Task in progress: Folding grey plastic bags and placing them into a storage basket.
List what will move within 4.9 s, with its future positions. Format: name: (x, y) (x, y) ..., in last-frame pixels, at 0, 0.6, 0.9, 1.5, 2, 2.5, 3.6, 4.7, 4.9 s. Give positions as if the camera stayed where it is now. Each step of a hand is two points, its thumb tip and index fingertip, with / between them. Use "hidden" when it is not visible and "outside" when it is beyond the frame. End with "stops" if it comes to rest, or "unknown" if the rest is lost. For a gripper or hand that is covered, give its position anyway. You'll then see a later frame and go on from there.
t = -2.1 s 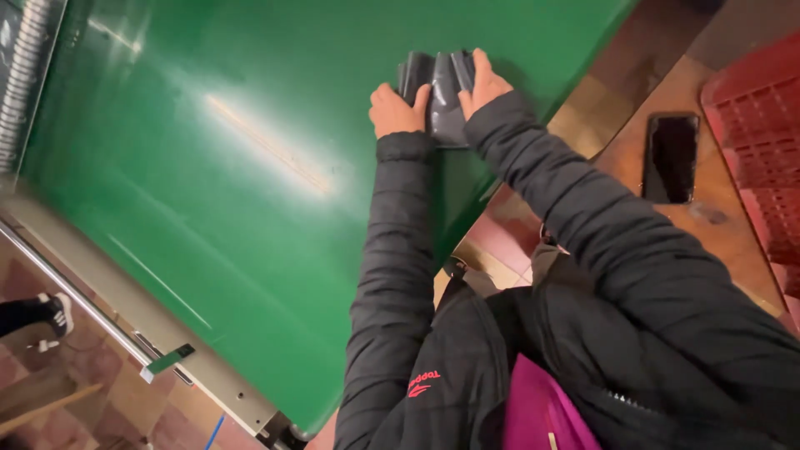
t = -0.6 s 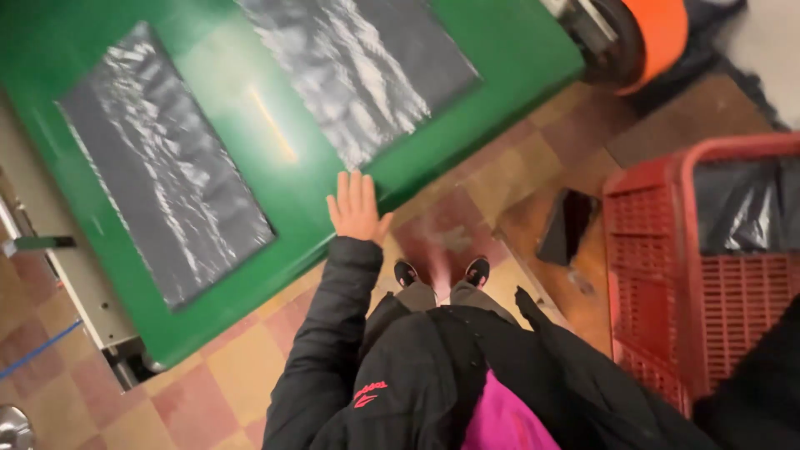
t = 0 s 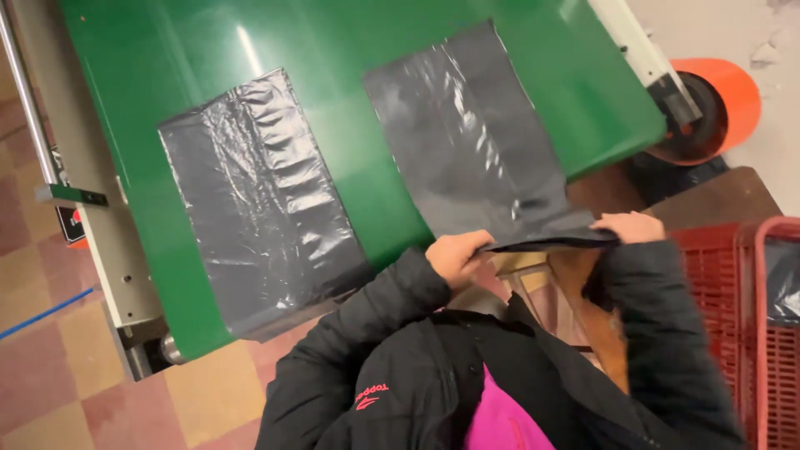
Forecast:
grey plastic bag: (478, 150) (454, 138) (452, 129) (453, 144) (475, 142) (476, 148) (460, 166) (529, 130) (529, 130)
grey plastic bag: (260, 206) (260, 206) (260, 206) (260, 206) (260, 206) (260, 206) (260, 206) (342, 162) (350, 146)
left hand: (488, 255)/(490, 242) (377, 108)/(370, 106) (396, 104)/(376, 93) (350, 148)/(393, 144) (431, 154)/(411, 123) (466, 200)/(444, 149) (426, 157)/(406, 164) (253, 227)/(262, 225) (249, 139)/(262, 139)
right hand: (604, 234)/(594, 220) (481, 61)/(485, 47) (467, 78)/(470, 52) (512, 145)/(505, 140) (523, 159)/(517, 145) (495, 147)/(510, 102) (499, 192)/(488, 192) (434, 180)/(418, 157) (391, 96)/(382, 97)

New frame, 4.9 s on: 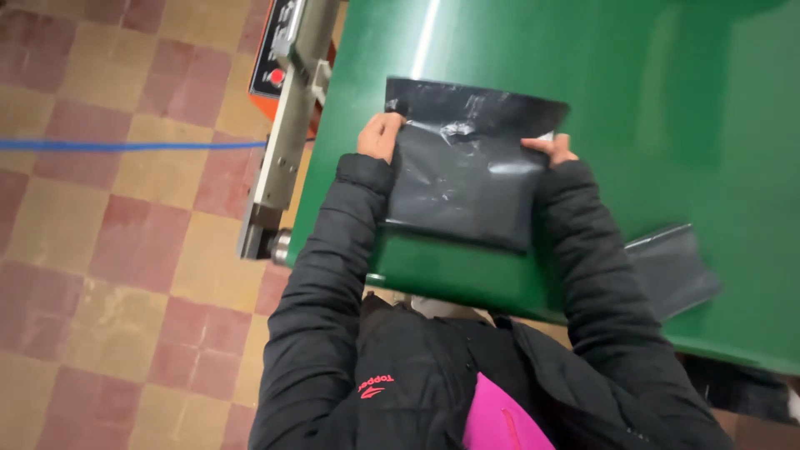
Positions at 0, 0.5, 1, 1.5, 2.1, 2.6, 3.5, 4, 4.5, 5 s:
grey plastic bag: (671, 270) (671, 270) (671, 270) (671, 270) (671, 270) (671, 270) (646, 266) (695, 342) outside outside
grey plastic bag: (469, 165) (447, 185) (446, 185) (433, 193) (461, 219) (462, 221) (580, 246) (552, 241) outside outside
left hand: (391, 121)/(399, 125) (405, 137)/(401, 127) (381, 110)/(422, 127) (378, 219)/(360, 178) (447, 232)/(448, 232) (475, 211)/(465, 195) (624, 244)/(612, 233) (656, 304)/(673, 296) (663, 346)/(679, 338) (603, 296)/(609, 284)
right hand: (547, 153)/(535, 145) (506, 127)/(527, 102) (510, 147)/(510, 140) (485, 227)/(482, 221) (448, 275)/(434, 257) (476, 258)/(479, 239) (641, 277)/(672, 280) (684, 334)/(749, 321) outside outside

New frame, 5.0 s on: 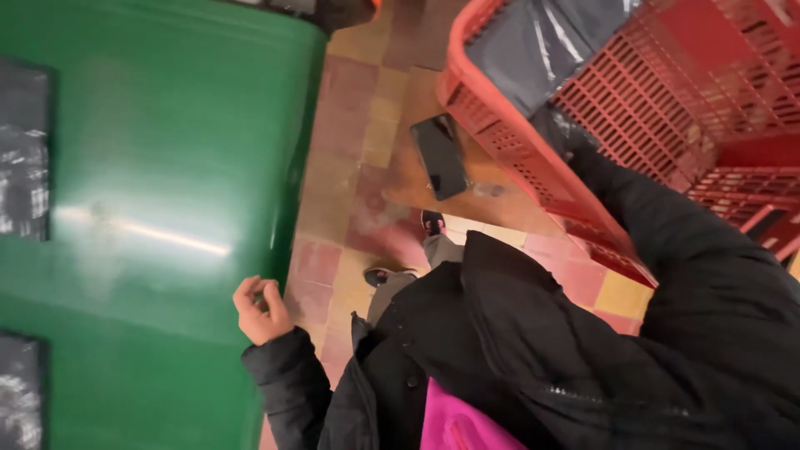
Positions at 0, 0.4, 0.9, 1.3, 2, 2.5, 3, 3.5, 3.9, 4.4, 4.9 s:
grey plastic bag: (22, 150) (22, 150) (219, 247) (201, 230) (193, 231) (168, 254) (158, 259) (172, 262) (216, 242) (229, 212) (236, 209)
grey plastic bag: (20, 390) (20, 390) (20, 390) (20, 390) (20, 390) (20, 390) (20, 390) (20, 390) (20, 390) (20, 390) (169, 441)
left hand: (272, 282)/(257, 276) (319, 262)/(259, 251) (298, 335)/(291, 319) (117, 303)/(124, 290) (123, 275)/(108, 274) (136, 305)/(164, 255) (193, 320)/(158, 322) (230, 294)/(226, 286) (190, 264)/(196, 267) (187, 344)/(169, 342) (283, 446)/(287, 435)
right hand: (603, 124)/(611, 114) (475, 118)/(477, 132) (371, 201)/(368, 198) (165, 180)/(142, 166) (156, 159)/(140, 141) (169, 206)/(152, 211) (242, 191)/(227, 195) (254, 288)/(235, 289) (281, 217)/(277, 215) (308, 222)/(304, 211) (331, 318)/(341, 312)

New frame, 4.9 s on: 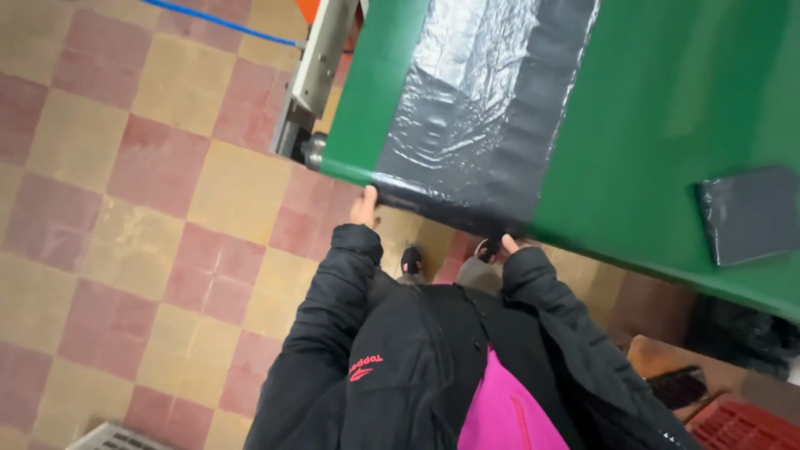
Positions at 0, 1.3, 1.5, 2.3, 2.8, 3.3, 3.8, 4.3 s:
grey plastic bag: (750, 215) (750, 215) (750, 215) (750, 215) (750, 215) (750, 215) (750, 215) (701, 193)
grey plastic bag: (481, 106) (502, 74) (506, 76) (497, 95) (522, 117) (541, 125) (655, 187) (689, 195)
left hand: (367, 188)/(370, 189) (476, 29)/outside (515, 75)/(516, 53) (425, 82)/(418, 51) (477, 141)/(476, 141) (531, 92)/(516, 84) (655, 149)/(657, 142) (702, 170)/(690, 161)
right hand: (504, 238)/(499, 243) (553, 63)/(576, 45) (558, 58)/(571, 45) (540, 142)/(541, 134) (478, 167)/(472, 147) (535, 156)/(533, 152) (678, 203)/(713, 210) (707, 216)/(741, 218)

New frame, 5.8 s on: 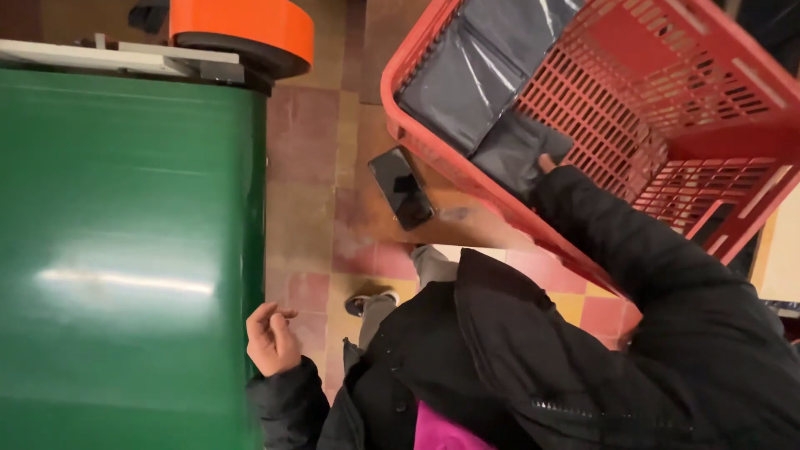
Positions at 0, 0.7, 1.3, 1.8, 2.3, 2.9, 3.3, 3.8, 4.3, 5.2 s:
grey plastic bag: hidden (170, 240) (217, 284) (225, 239) (219, 241) (219, 254) (224, 252) (236, 246) (264, 235) (253, 173)
grey plastic bag: hidden outside outside outside outside outside outside outside outside (215, 395)
left hand: (276, 315)/(271, 305) (305, 295)/(253, 289) (237, 386)/(232, 371) (151, 305)/(156, 304) (203, 268)/(180, 256) (166, 341)/(190, 288) (201, 335)/(182, 334) (247, 314)/(248, 309) (203, 283)/(204, 294) outside
right hand: (563, 148)/(566, 144) (467, 179)/(457, 176) (353, 205)/(341, 195) (252, 178)/(251, 157) (175, 179)/(143, 153) (237, 216)/(221, 226) (264, 196)/(253, 203) (279, 294)/(250, 301) (285, 243)/(285, 247) (336, 362)/(341, 351)

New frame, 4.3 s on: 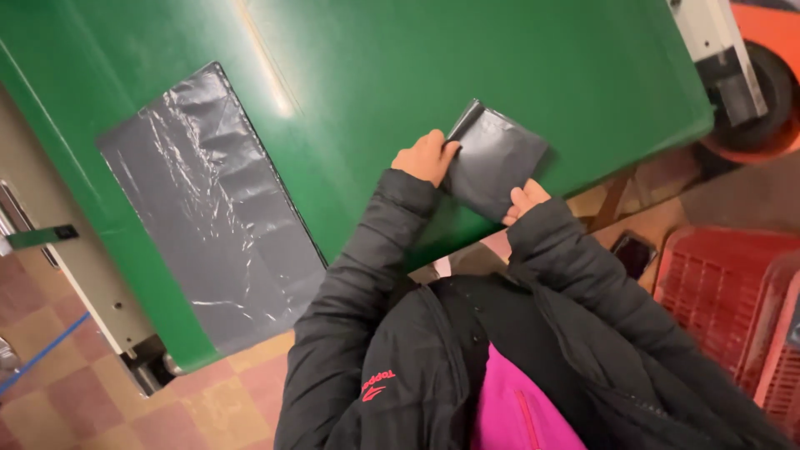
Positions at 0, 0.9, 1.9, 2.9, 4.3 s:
grey plastic bag: (495, 160) (553, 122) stops
grey plastic bag: (210, 210) (303, 203) (299, 151) (285, 171) (497, 150)
left hand: (457, 142)/(438, 146) (270, 328)/(282, 325) (233, 150)/(218, 142) (236, 228)/(203, 205) (470, 127)/(459, 121)
right hand: (515, 186)/(508, 188) (407, 287)/(409, 283) (320, 76)/(321, 49) (344, 175)/(336, 171) (520, 157)/(557, 141)

